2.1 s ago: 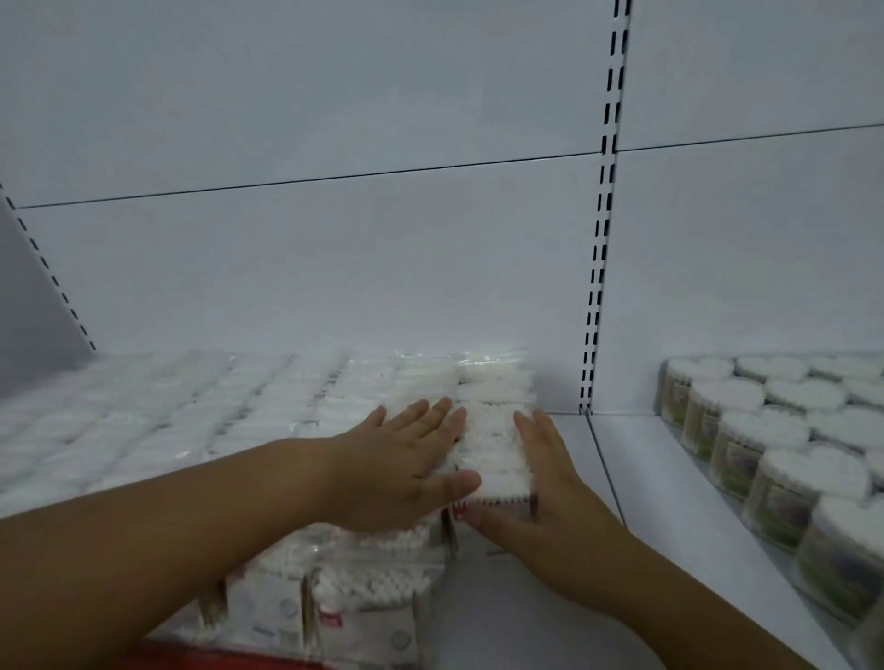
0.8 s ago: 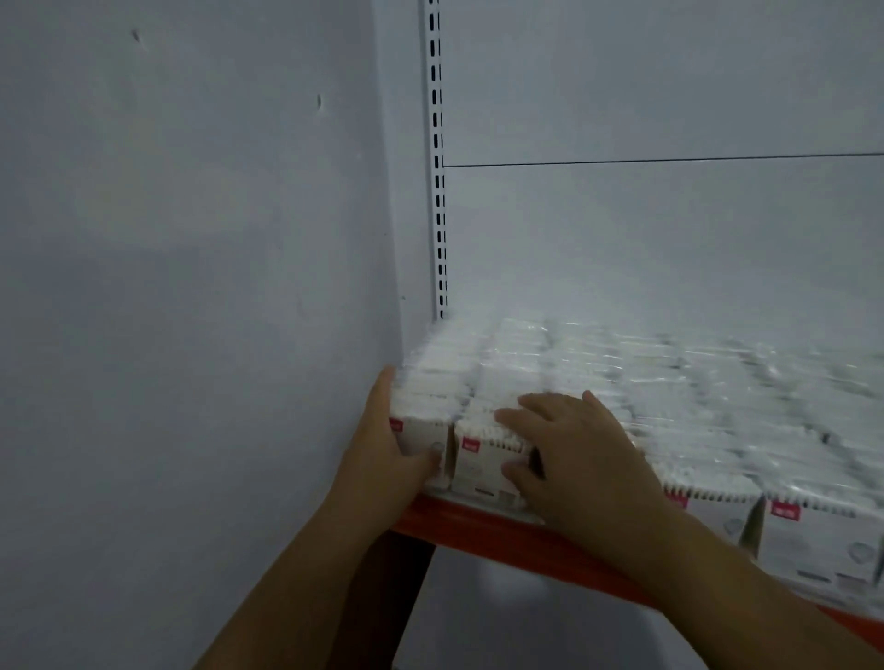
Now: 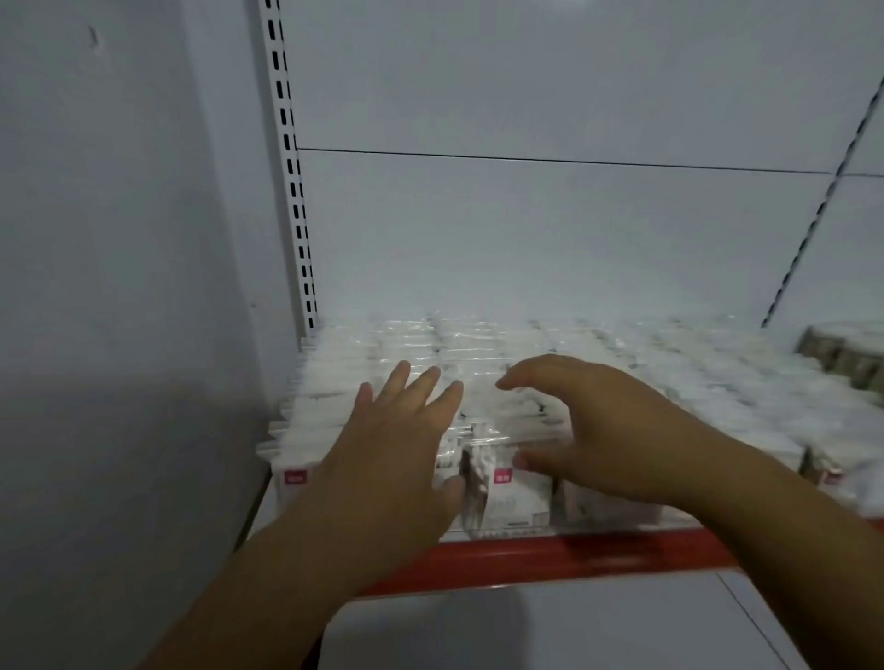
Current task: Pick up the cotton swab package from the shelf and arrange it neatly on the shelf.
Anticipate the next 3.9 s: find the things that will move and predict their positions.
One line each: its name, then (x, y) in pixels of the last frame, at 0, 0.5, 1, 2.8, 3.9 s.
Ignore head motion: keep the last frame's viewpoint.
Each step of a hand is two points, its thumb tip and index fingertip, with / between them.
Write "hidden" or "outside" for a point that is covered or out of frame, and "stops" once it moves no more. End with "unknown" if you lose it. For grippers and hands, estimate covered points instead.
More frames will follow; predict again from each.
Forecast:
left hand: (475, 457)/(471, 351) (548, 505)/(551, 377) (528, 494)/(544, 386) outside outside
right hand: (500, 451)/(478, 365) (629, 419)/(617, 387) (586, 464)/(572, 398) outside outside

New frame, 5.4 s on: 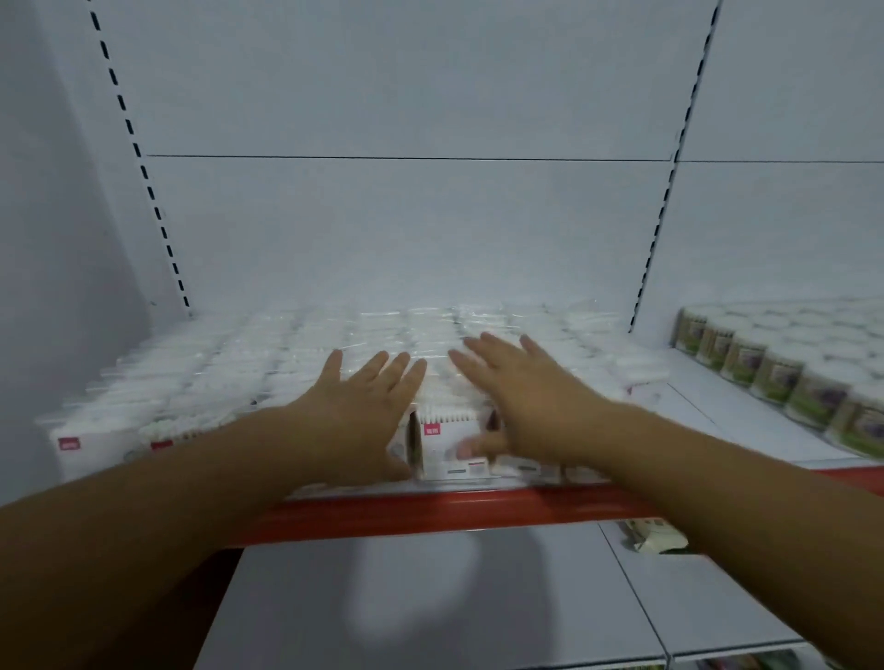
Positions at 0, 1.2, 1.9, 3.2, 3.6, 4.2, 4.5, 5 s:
left hand: (421, 460)/(425, 353) (634, 447)/(646, 365) (654, 425)/(640, 358) (515, 326)/(478, 306) (546, 354)/(529, 323) (557, 338)/(540, 321) (492, 345)/(472, 297) (193, 304)/(202, 293)
right hand: (449, 448)/(443, 341) (654, 393)/(621, 317) (625, 390)/(604, 319) (605, 312)/(593, 337) (619, 348)/(599, 357) (628, 329)/(601, 352) (674, 316)/(644, 333) (387, 342)/(384, 309)

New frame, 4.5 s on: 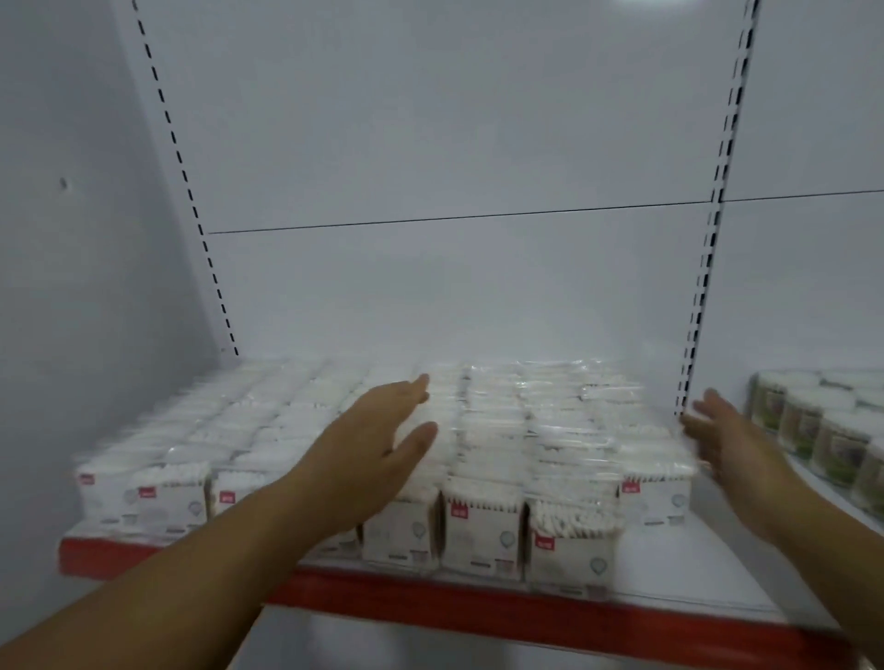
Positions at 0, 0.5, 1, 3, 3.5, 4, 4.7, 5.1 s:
left hand: (438, 420)/(434, 365) (187, 364)/(209, 352) (201, 387)/(220, 398) unknown
right hand: (704, 391)/(676, 407) (339, 408)/(354, 372) (269, 412)/(306, 379) (88, 483)/(152, 396) (257, 513)/(300, 412) (263, 484)/(339, 469) (458, 556)/(463, 419) (463, 544)/(465, 418)

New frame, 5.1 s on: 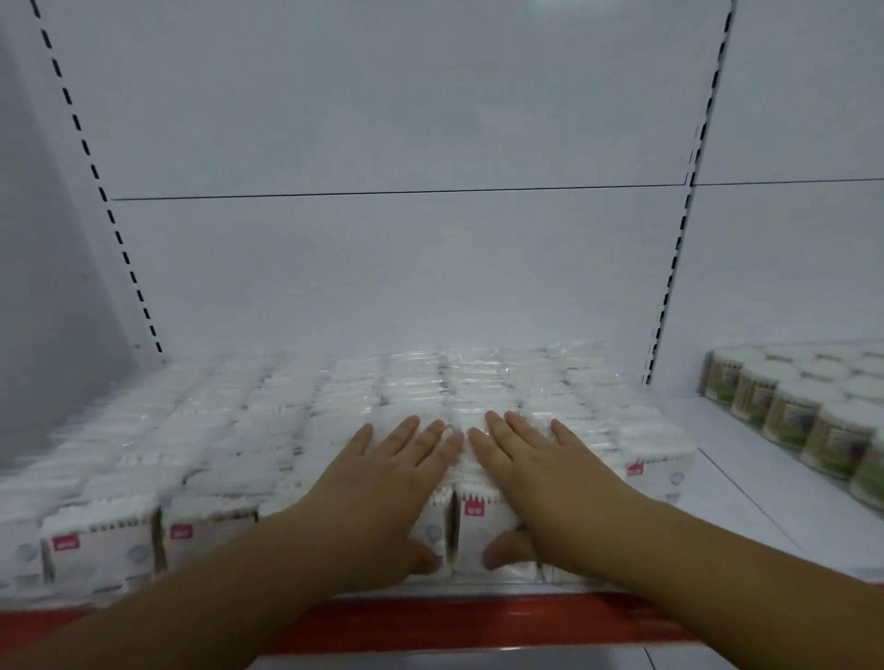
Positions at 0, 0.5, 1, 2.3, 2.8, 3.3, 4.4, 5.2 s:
left hand: (447, 547)/(465, 418) (507, 553)/(497, 395) (601, 572)/(577, 467) outside outside outside (751, 356)/(750, 363) (772, 353)/(726, 360)
right hand: (476, 552)/(463, 413) (519, 487)/(513, 361) (615, 369)/(633, 359) outside outside outside outside outside

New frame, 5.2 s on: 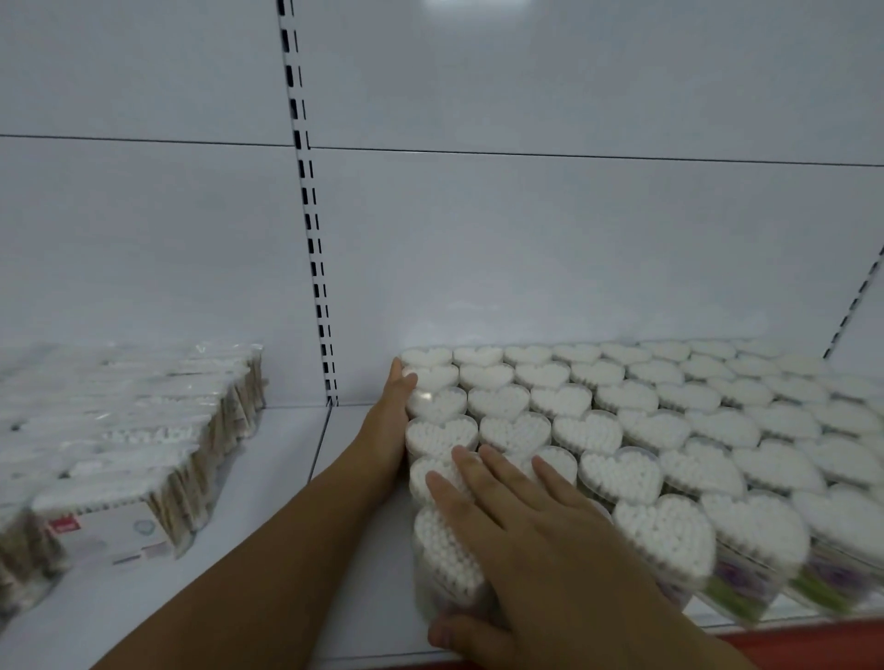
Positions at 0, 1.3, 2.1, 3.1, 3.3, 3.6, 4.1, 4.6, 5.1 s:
heart-shaped cotton swab tub: (449, 560) (473, 568) stops
left hand: (419, 358)/(420, 363) (682, 573)/(679, 435) (793, 553)/(757, 441) (792, 562)/(755, 454) (792, 563)/(755, 452) (797, 561)/(769, 438) (863, 587)/(756, 521) outside/(787, 446) outside/(846, 431)
right hand: (427, 630)/(445, 493) (813, 629)/(685, 425) (682, 418)/(632, 404) (681, 419)/(643, 413) (688, 412)/(644, 413) (690, 393)/(650, 391) (725, 481)/(703, 465) (794, 428)/(753, 412) outside/(855, 420)

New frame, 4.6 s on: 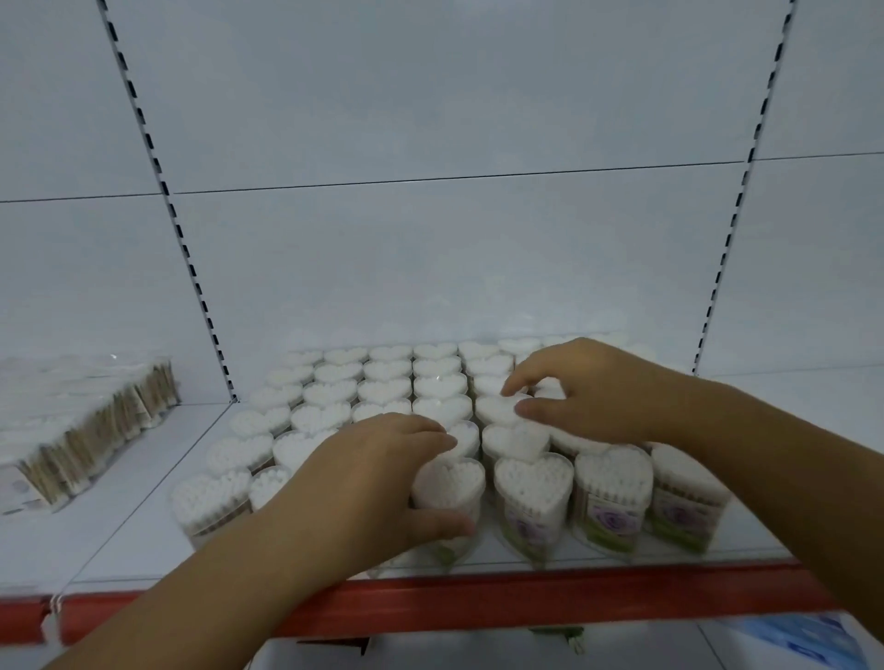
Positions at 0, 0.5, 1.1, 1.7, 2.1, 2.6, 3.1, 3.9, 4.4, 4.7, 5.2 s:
left hand: (495, 528)/(483, 419) (567, 516)/(561, 407) (508, 417)/(512, 363) (466, 355)/(482, 349) (467, 356)/(483, 347) (462, 354)/(481, 347) (459, 338)/(475, 332) (452, 360)/(460, 341) (482, 382)/(492, 389) (474, 378)/(493, 362) (625, 483)/(579, 401)
right hand: (506, 405)/(489, 393) (591, 509)/(578, 399) (566, 407)/(538, 368) (510, 361)/(487, 363) (506, 369)/(495, 365) (504, 369)/(515, 368) (497, 367)/(496, 359) (497, 364)/(488, 345) (513, 375)/(505, 374) (517, 380)/(510, 379) (663, 466)/(610, 388)

